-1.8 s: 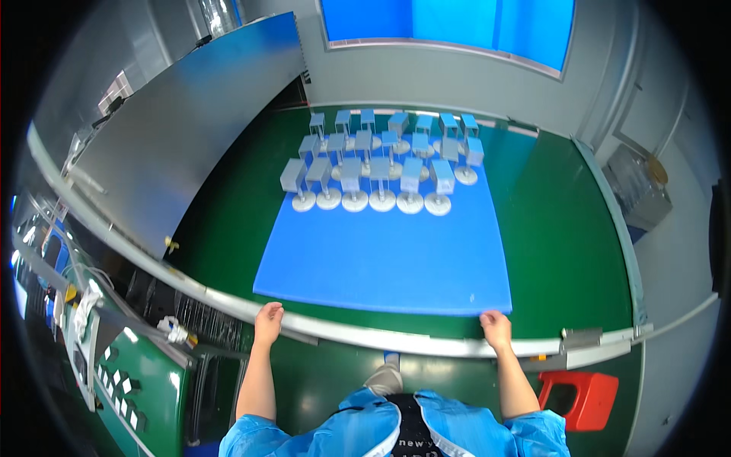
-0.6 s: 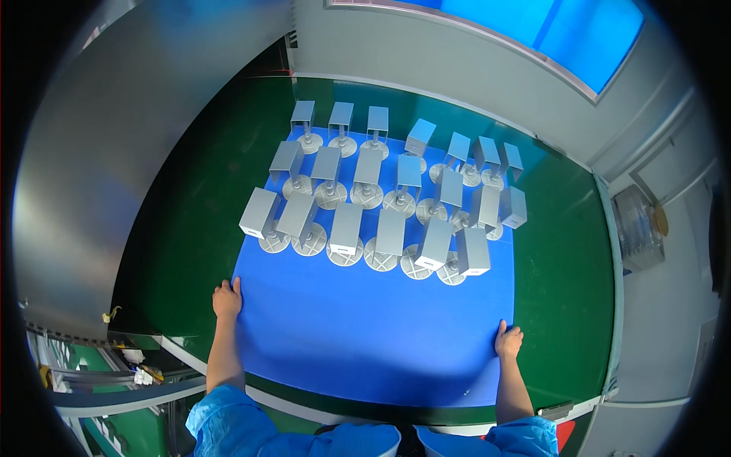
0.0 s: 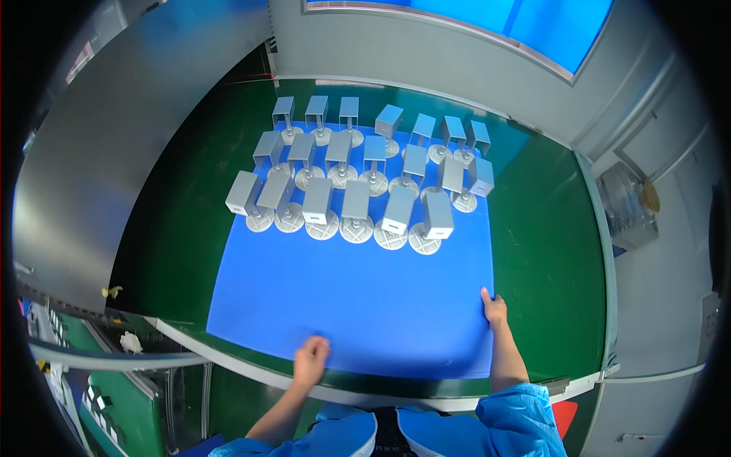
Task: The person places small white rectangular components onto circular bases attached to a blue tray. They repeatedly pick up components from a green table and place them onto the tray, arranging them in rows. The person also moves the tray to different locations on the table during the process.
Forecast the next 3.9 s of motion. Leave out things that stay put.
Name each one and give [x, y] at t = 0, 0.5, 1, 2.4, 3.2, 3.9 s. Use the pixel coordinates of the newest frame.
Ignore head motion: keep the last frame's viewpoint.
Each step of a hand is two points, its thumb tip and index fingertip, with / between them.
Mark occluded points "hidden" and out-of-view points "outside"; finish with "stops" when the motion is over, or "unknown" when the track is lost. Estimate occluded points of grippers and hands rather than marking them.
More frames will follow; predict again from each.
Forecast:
blue plastic tray: [354, 249] [351, 279] [345, 272] [374, 247] [384, 241] [338, 240]
left hand: [322, 343]/[323, 344] [409, 394]/[416, 403] [383, 413]/[396, 409] [326, 418]/[342, 409] [333, 406]/[346, 408] [306, 403]/[318, 397]
right hand: [482, 288]/[493, 297] [441, 316]/[442, 324] [392, 347]/[386, 353] [456, 199]/[456, 194] [455, 199]/[451, 198] [466, 216]/[467, 216]

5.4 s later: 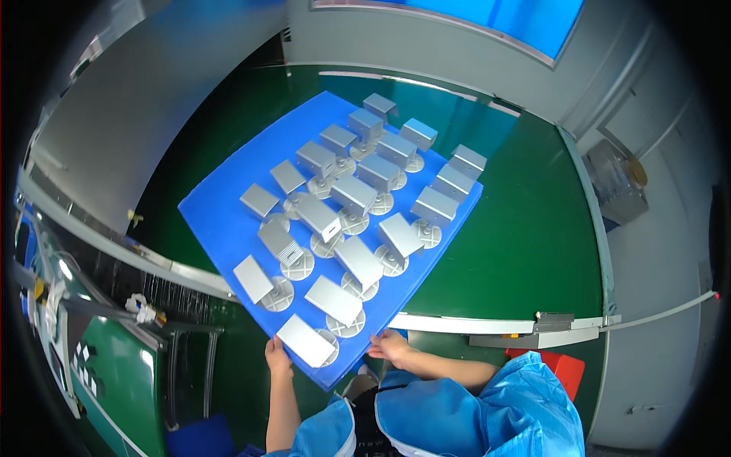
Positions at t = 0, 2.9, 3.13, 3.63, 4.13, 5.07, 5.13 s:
blue plastic tray: [326, 223] [318, 228] [313, 231] [314, 229] [313, 245] [310, 249] [311, 252]
left hand: [274, 335]/[283, 337] [254, 342]/[257, 340] [244, 320]/[241, 318] [239, 320]/[236, 318] [237, 307]/[234, 309] [252, 327]/[251, 337] [255, 334]/[254, 343]
right hand: [368, 335]/[369, 338] [449, 187]/[450, 184] [440, 178]/[442, 174] [438, 180]/[440, 175] [449, 182]/[449, 177] [439, 168]/[439, 163] [437, 168]/[437, 162]

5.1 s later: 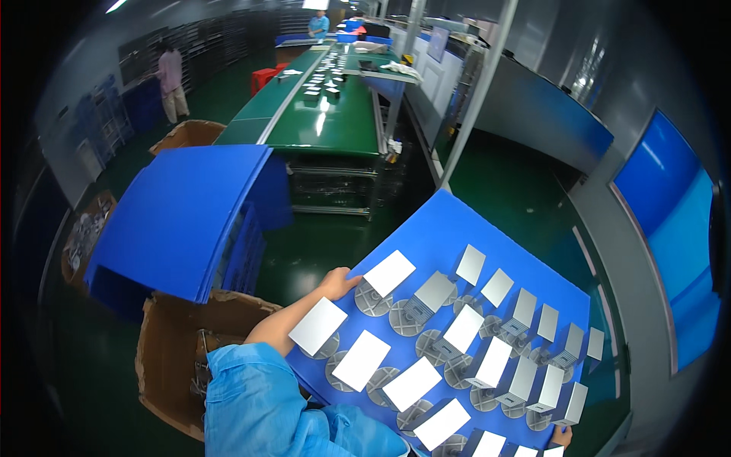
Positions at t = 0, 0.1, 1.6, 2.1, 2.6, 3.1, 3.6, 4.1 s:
blue plastic tray: [451, 326] [449, 326] [273, 294] [228, 272] [188, 274] [198, 283] [205, 285] [195, 274]
left hand: [361, 278]/[348, 279] [356, 282]/[342, 283] [179, 406]/[177, 401] [164, 392]/[164, 388] [164, 387]/[154, 388] [179, 400]/[174, 406] [182, 399]/[180, 404] [198, 391]/[192, 394]
right hand: [557, 421]/[561, 419] [557, 418]/[562, 417] [418, 224]/[421, 218] [330, 162]/[332, 157] [250, 162]/[257, 157] [252, 174]/[253, 172] [256, 166]/[257, 165] [271, 124]/[276, 121]

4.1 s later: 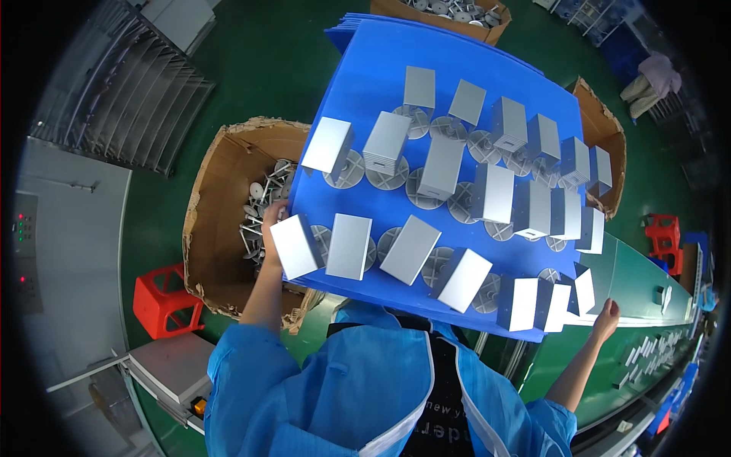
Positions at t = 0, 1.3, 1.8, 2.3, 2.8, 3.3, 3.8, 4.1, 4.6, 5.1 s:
silver rectangular housing: [295, 246] [405, 314] [556, 356] [586, 349] [597, 353] stops
silver rectangular housing: [349, 246] [349, 246] [295, 202] [583, 282] [602, 345] [568, 353] [575, 355] stops
silver rectangular housing: [410, 249] [410, 249] [410, 249] [410, 249] [410, 249] [410, 249] [360, 217] [373, 225] [558, 271] [561, 351]
silver rectangular housing: [463, 280] [463, 280] [463, 280] [463, 280] [463, 280] [463, 280] [463, 280] [463, 280] [463, 280] [443, 265]
gray stand with round base: [365, 252] [365, 252] [304, 244] [559, 275] [617, 311] [400, 202] hidden hidden hidden hidden
gray stand with round base: [392, 246] [392, 246] [392, 246] [392, 246] [391, 245] [389, 244] [388, 243] [354, 233] [201, 194] hidden
gray stand with round base: [440, 268] [440, 268] [440, 268] [440, 268] [440, 268] [440, 268] [440, 268] [440, 268] [440, 268] [421, 254]
left hand: [294, 213]/[290, 202] [329, 249]/[335, 215] [300, 210]/[301, 200] [518, 264]/[525, 252] [577, 320]/[583, 318] [388, 170]/[360, 163] [373, 256]/[368, 229] [376, 237]/[374, 224] [215, 175]/[203, 166] [417, 266]/[416, 246]
right hand: [608, 296]/[611, 298] [406, 355]/[444, 311] [556, 379]/[579, 349] [581, 343]/[592, 345] [580, 360]/[600, 331] [562, 357]/[575, 358] [565, 286]/[577, 270] [393, 275]/[427, 220] [550, 316]/[595, 292] [555, 350]/[573, 352]

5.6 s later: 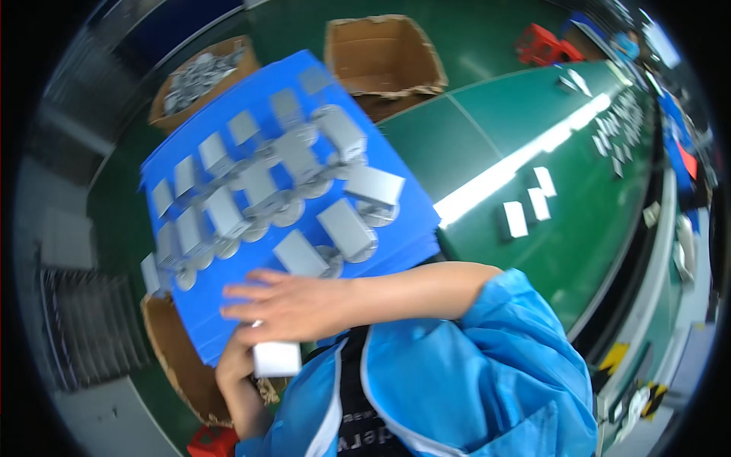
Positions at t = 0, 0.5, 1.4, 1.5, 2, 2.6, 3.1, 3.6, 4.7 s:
silver rectangular housing: [276, 354] [364, 284] [504, 216] stops
silver rectangular housing: [300, 255] [300, 255] [291, 270] [294, 283] [486, 214] [552, 231] [552, 244] [555, 232] [555, 232]
silver rectangular housing: [346, 228] [346, 228] [346, 228] [346, 228] [346, 228] [346, 235] [333, 240] [389, 275] [540, 254]
silver rectangular housing: [375, 186] [375, 186] [375, 186] [375, 186] [375, 186] [375, 186] [375, 186] [375, 186] [328, 211]
gray stand with round base: [247, 319] [218, 370] hidden hidden hidden hidden hidden hidden hidden
gray stand with round base: [327, 263] [327, 263] [208, 330] [200, 335] [168, 353] hidden hidden hidden hidden
gray stand with round base: [360, 246] [360, 246] [360, 246] [360, 246] [360, 246] [353, 248] [350, 249] [318, 268] hidden
left hand: [269, 339]/[270, 324] [222, 369]/[222, 364] [306, 281]/[299, 265] [294, 290]/[288, 273] [170, 348]/[161, 345] [325, 268]/[313, 250] [341, 258]/[339, 245] [320, 284]/[322, 274] [304, 266]/[287, 246]
right hand: [274, 333]/[250, 330] [376, 302]/[379, 264] [321, 315]/[318, 257] [309, 326]/[297, 266] [476, 245]/[497, 212] [565, 239]/[552, 225] [537, 232]/[550, 227] [379, 300]/[380, 261] [336, 238]/[347, 205]

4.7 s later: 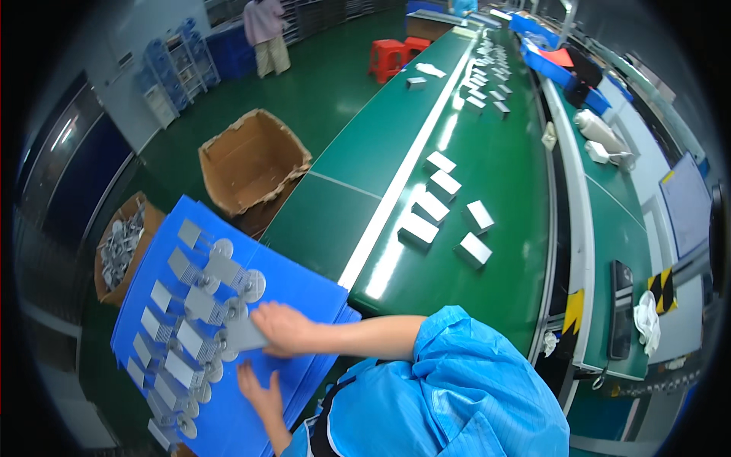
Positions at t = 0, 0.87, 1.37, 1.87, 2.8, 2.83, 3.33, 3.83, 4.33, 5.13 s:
silver rectangular housing: [246, 332] [460, 264] [455, 255] stops
silver rectangular housing: [162, 434] [162, 434] [162, 434] outside [257, 389] [265, 384] [407, 246] stops
silver rectangular housing: [159, 407] [159, 407] [159, 407] [159, 407] [167, 405] [168, 405] [233, 415] [314, 343] [326, 346] [456, 265]
gray stand with round base: hidden [270, 403] outside hidden hidden hidden hidden hidden hidden hidden
gray stand with round base: [187, 426] [187, 426] [187, 426] outside hidden hidden hidden hidden hidden hidden
gray stand with round base: [191, 408] [191, 408] [191, 408] [191, 408] [190, 406] [192, 406] [250, 442] [301, 379] [281, 346] [220, 422]
left hand: [268, 377]/[246, 368] [269, 399]/[263, 399] [203, 436]/[185, 441] outside/[211, 455] [190, 397]/[187, 393] [189, 398]/[187, 393] [252, 432]/[252, 429] [312, 372]/[317, 362] [312, 353]/[316, 347] [245, 423]/[237, 421]
right hand: [270, 347]/[261, 317] [456, 279]/[469, 263] [308, 289]/[304, 263] outside/[168, 447] [268, 394]/[283, 369] [277, 390]/[293, 365] [408, 262]/[425, 244] [347, 356]/[323, 304] [341, 349]/[342, 338] [456, 274]/[470, 252]

